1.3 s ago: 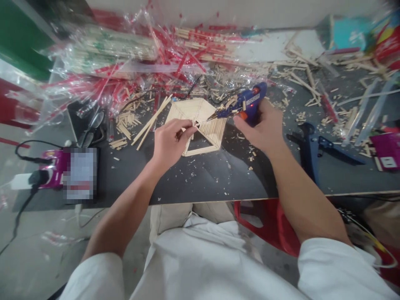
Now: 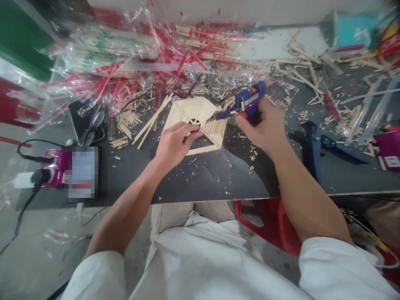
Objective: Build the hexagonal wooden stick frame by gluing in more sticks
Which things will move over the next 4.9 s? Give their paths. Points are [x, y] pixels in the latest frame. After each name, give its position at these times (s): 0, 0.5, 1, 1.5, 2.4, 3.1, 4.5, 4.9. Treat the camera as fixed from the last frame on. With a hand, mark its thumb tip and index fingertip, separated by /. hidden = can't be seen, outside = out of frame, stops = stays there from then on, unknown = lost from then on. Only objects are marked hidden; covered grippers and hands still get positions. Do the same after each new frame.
blue hot glue gun: [248, 99] [251, 97] [258, 102] stops
short wooden stick: [198, 130] [199, 130] [198, 130] [198, 128] [198, 147] [197, 148] [203, 146] [204, 146]
left hand: [199, 133]/[201, 132] [201, 134]/[203, 132] [204, 132]/[201, 134] [203, 130]/[201, 133] [186, 127]/[189, 127] [187, 129]/[191, 129] [200, 145]/[198, 146] [200, 144]/[198, 146]
right hand: [235, 119]/[240, 112] [238, 116]/[248, 112] [228, 118]/[229, 116] [198, 135]/[204, 132] [204, 142]/[202, 147] [203, 145]/[200, 149] [208, 156]/[204, 143] [206, 155]/[204, 146]

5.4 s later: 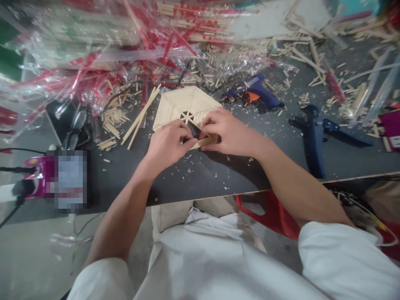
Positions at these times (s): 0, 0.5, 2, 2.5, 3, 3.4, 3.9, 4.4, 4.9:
left hand: [194, 140]/[191, 145] [194, 139]/[192, 142] [177, 125]/[179, 136] [193, 136]/[191, 140] [197, 140]/[192, 145] [197, 139]/[191, 145] [197, 137]/[192, 145] [197, 136]/[193, 143] [202, 138]/[200, 142]
right hand: [200, 148]/[202, 144] [200, 147]/[201, 144] [197, 139]/[199, 142] [196, 139]/[198, 142] [211, 131]/[211, 134] [209, 138]/[210, 139] stops

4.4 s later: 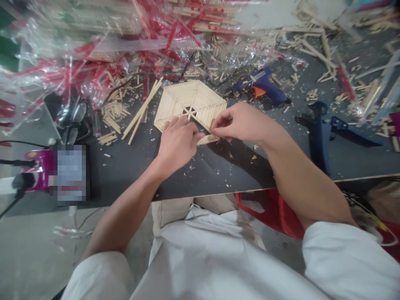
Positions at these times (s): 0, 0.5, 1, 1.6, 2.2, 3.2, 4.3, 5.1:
hexagonal wooden stick frame: [190, 112] [190, 112] [190, 112] [190, 112] [189, 112] [186, 110] [181, 108] [179, 109]
left hand: [199, 132]/[195, 140] [205, 134]/[202, 139] [201, 135]/[197, 140] [203, 134]/[202, 137] [200, 135]/[202, 140] [197, 140]/[195, 140] [188, 133]/[197, 131] [192, 133]/[200, 132]
right hand: [210, 136]/[213, 137] [211, 136]/[214, 138] [212, 137]/[214, 140] [215, 136]/[214, 138] [216, 121]/[220, 126] [213, 145]/[205, 131] [198, 136]/[201, 133] [201, 144]/[200, 132]

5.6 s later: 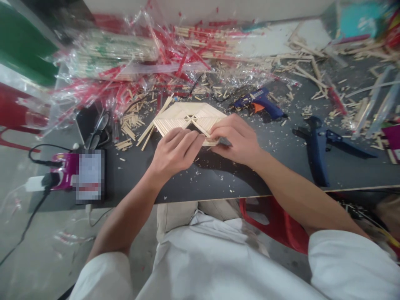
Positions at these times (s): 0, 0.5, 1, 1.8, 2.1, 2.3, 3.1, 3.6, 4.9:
hexagonal wooden stick frame: [191, 120] [195, 120] [197, 116] [199, 118] [200, 118] [200, 118] [199, 117] [200, 117] [200, 126]
short wooden stick: hidden [197, 139] [198, 134] [203, 135] [204, 136] [204, 135] [203, 135] [204, 134] [205, 150]
left hand: [197, 142]/[208, 139] [178, 133]/[183, 130] [182, 133]/[195, 125] [188, 140]/[201, 129] [191, 141]/[202, 131] [191, 141]/[202, 132] [191, 141]/[201, 128] [190, 140]/[202, 130] [200, 163]/[199, 145]
right hand: [208, 142]/[211, 141] [219, 137]/[223, 139] [214, 134]/[214, 135] [216, 132]/[219, 136] [217, 133]/[219, 136] [217, 132]/[219, 135] [217, 130]/[220, 136] [216, 131]/[219, 135] [224, 126]/[233, 136]

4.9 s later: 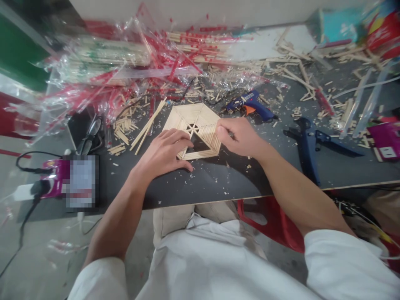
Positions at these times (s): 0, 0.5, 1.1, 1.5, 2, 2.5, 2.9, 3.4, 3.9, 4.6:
left hand: [194, 166]/[192, 148] [177, 136]/[178, 141] [172, 127]/[173, 141] [177, 135]/[184, 142] [180, 134]/[182, 139] [181, 135]/[180, 139] [181, 136]/[181, 139] [203, 158]/[199, 154] [204, 156]/[200, 153] [193, 147]/[194, 146]
right hand: [216, 129]/[225, 139] [209, 141]/[214, 145] [216, 120]/[213, 127] [214, 121]/[210, 125] [212, 150]/[206, 144] [212, 138]/[215, 140] [226, 157]/[228, 158] [228, 149]/[224, 157] [217, 152]/[217, 159] [292, 149]/[285, 153]

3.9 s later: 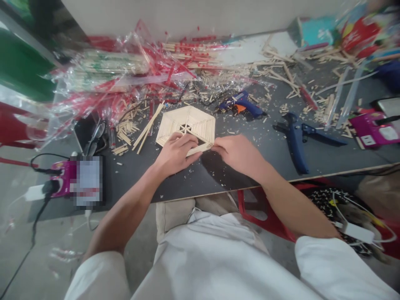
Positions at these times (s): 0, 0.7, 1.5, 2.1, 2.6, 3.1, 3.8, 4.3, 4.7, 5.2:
short wooden stick: [198, 148] [196, 152] [192, 154] [196, 147] stops
long wooden stick: [149, 129] [149, 129] [149, 129] [149, 129] [149, 129] [149, 129] [147, 107] [180, 130] stops
left hand: [201, 152]/[197, 150] [191, 143]/[191, 143] [128, 108]/[130, 113] [145, 114]/[150, 121] [155, 117]/[148, 112] [146, 122]/[145, 117] [144, 118]/[146, 118] [181, 132]/[182, 132] stops
right hand: [212, 147]/[213, 154] [279, 140]/[273, 144] [205, 157]/[197, 158] [230, 104]/[226, 103] [245, 97]/[242, 95] [243, 97]/[239, 97] [245, 89]/[242, 100] [222, 108]/[227, 120] [212, 120]/[213, 124] [211, 124]/[211, 125]

